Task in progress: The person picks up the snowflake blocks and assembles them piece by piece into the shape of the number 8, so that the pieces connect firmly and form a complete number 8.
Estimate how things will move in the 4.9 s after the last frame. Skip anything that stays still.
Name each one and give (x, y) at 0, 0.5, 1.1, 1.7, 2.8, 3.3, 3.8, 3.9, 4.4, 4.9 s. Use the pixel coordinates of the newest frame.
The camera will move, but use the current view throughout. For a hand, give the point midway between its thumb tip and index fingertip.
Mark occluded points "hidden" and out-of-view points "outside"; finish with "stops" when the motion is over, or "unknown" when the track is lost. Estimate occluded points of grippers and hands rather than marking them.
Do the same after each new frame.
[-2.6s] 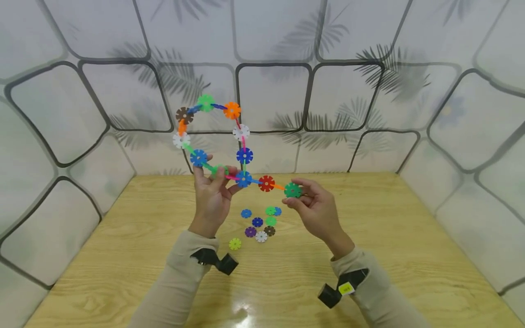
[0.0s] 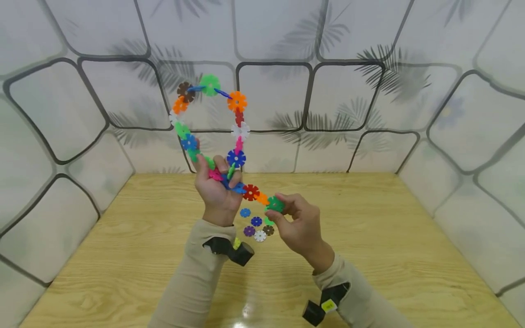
dark green snowflake block: (276, 205) (270, 209) (266, 206) (265, 206) (267, 200) (267, 200) (264, 197) stops
light green snowflake block: (268, 221) (268, 221) (268, 221) (268, 221) (268, 221) (264, 231) (268, 209) (269, 202) stops
right hand: (269, 203) (265, 210) (265, 202) (268, 236) (279, 227) (269, 226) (270, 212) (273, 205) stops

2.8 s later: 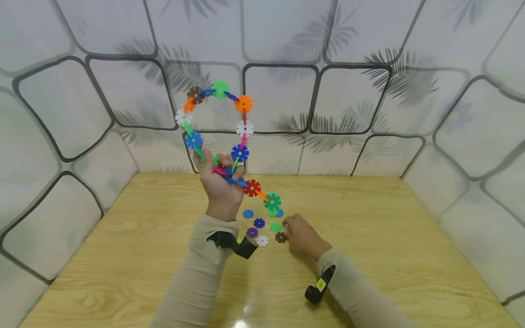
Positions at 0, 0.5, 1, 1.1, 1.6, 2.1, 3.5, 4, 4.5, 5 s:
light green snowflake block: (276, 228) (269, 234) (276, 212) (279, 205) (285, 205) (287, 208) (299, 209) (299, 206) (302, 209) (296, 208)
left hand: (202, 145) (203, 146) (200, 147) (199, 144) (195, 142) (194, 144) (211, 150) (211, 150) (205, 150) (202, 148)
right hand: (282, 229) (272, 228) (274, 214) (277, 208) stops

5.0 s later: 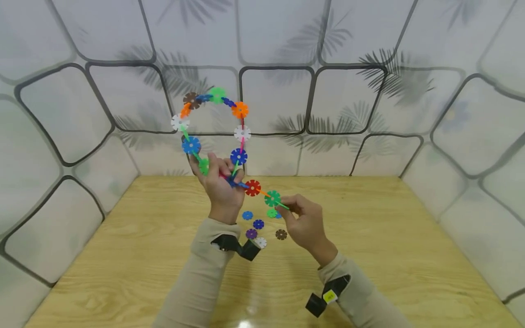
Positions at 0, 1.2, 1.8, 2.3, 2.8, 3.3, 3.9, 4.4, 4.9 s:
multicolored snowflake block loop assembly: (221, 149) (215, 145) (205, 142) (205, 142) (204, 142) (202, 143) (201, 140) (208, 141) (211, 144)
dark green snowflake block: (273, 199) (267, 197) (261, 190) (261, 191) (260, 191) (258, 191) (259, 193) (262, 195) (264, 196)
light green snowflake block: (282, 206) hidden (272, 197) (273, 198) (272, 198) (270, 199) (270, 201) (272, 203) (273, 204)
brown snowflake block: (281, 234) (281, 237) (284, 203) (285, 202) (284, 203) (282, 204) (281, 207) stops
left hand: (199, 151) (193, 146) (185, 144) (186, 144) (185, 144) (182, 146) (181, 144) (188, 143) (192, 144)
right hand: (277, 205) (281, 233) (284, 201) (285, 200) (284, 201) (282, 202) (280, 205) stops

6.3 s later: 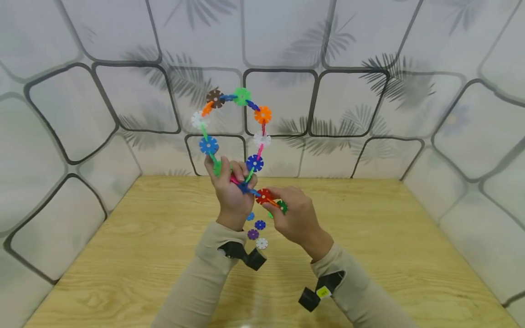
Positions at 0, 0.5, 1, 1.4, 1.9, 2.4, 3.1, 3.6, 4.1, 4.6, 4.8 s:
multicolored snowflake block loop assembly: (240, 153) (248, 152) (241, 155) (218, 158) (208, 169) (216, 182) (218, 208) (218, 212) (203, 204) stops
dark green snowflake block: (281, 207) (291, 201) (295, 194) (277, 183) (264, 184) (268, 193) hidden hidden hidden hidden hidden
light green snowflake block: hidden hidden hidden (286, 186) (275, 186) (278, 195) (274, 205) (271, 204) (255, 188) stops
brown snowflake block: hidden hidden hidden (296, 190) (284, 188) (287, 198) (283, 202) (280, 204) (263, 187) stops
blue snowflake block: (280, 214) (280, 214) (280, 214) (280, 214) (280, 214) (288, 219) (266, 212) (260, 221) (235, 233) (259, 226) (237, 254)
dark blue snowflake block: (260, 225) (260, 225) (260, 225) (260, 225) (260, 225) (260, 225) (260, 225) (261, 224) (262, 223) (288, 217) (288, 218)
blue snowflake block: (250, 216) (250, 216) (250, 216) (250, 216) (250, 216) (250, 216) (250, 216) (250, 216) (250, 214) (277, 208) (277, 208)
light green snowflake block: (273, 214) (273, 214) (273, 214) (273, 214) (273, 214) (273, 214) (273, 214) (273, 214) (273, 214) (287, 206) (288, 205)
left hand: (220, 152) (231, 154) (230, 158) (205, 160) (196, 171) (205, 184) (210, 207) (211, 213) (198, 204) stops
right hand: (264, 198) (273, 193) (282, 184) (306, 187) (279, 211) (286, 224) (268, 208) (252, 225) (235, 234) (256, 218) (234, 242)

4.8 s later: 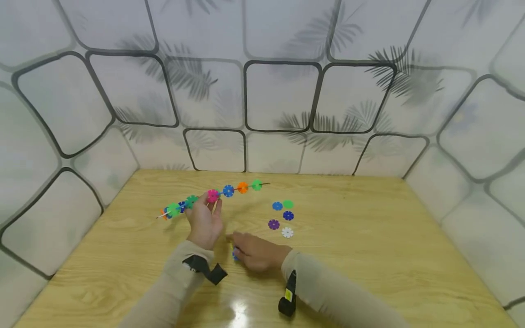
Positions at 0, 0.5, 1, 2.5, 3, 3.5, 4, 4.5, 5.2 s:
multicolored snowflake block loop assembly: (203, 200) (210, 202) (233, 214) (258, 270) (258, 272) (258, 273) (258, 267) stops
dark green snowflake block: hidden hidden hidden (267, 212) (258, 212) (259, 212) (259, 207) stops
light green snowflake block: (257, 185) (262, 183) (283, 193) (267, 204) (256, 204) (258, 203) (257, 199) stops
brown snowflake block: (265, 184) (270, 182) (290, 192) (266, 198) (255, 197) (257, 196) (257, 191) stops
blue snowflake block: (235, 254) (279, 221) (277, 199) (276, 211) (271, 214) (270, 195) (265, 190) stops
purple snowflake block: (274, 224) (299, 210) hidden (298, 208) stops
dark blue snowflake block: (288, 216) (306, 206) stops
left hand: (198, 200) (210, 203) (235, 217) (253, 195) (255, 197) (256, 194) (256, 189) stops
right hand: (233, 240) (278, 217) (279, 196) (270, 209) (269, 211) (270, 194) (265, 191) (264, 188) (264, 187)

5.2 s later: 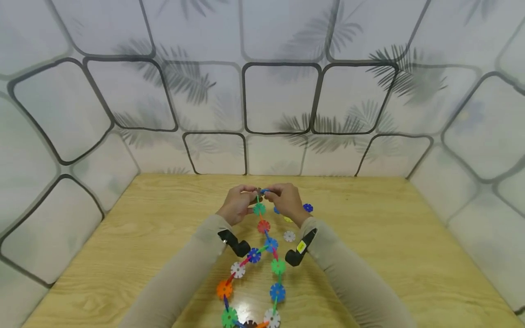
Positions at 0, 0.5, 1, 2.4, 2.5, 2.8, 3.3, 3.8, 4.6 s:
multicolored snowflake block loop assembly: (258, 271) (256, 273) (254, 272) (254, 276) (254, 276) (254, 276) (254, 278) (253, 280) (249, 276)
white snowflake block: (290, 236) (290, 236) (289, 238) (272, 194) (272, 194) (272, 194) (271, 196) (272, 198) (269, 195)
right hand: (265, 190) (279, 228) (286, 236) (274, 190) (274, 190) (273, 190) (272, 193) (273, 195) (275, 191)

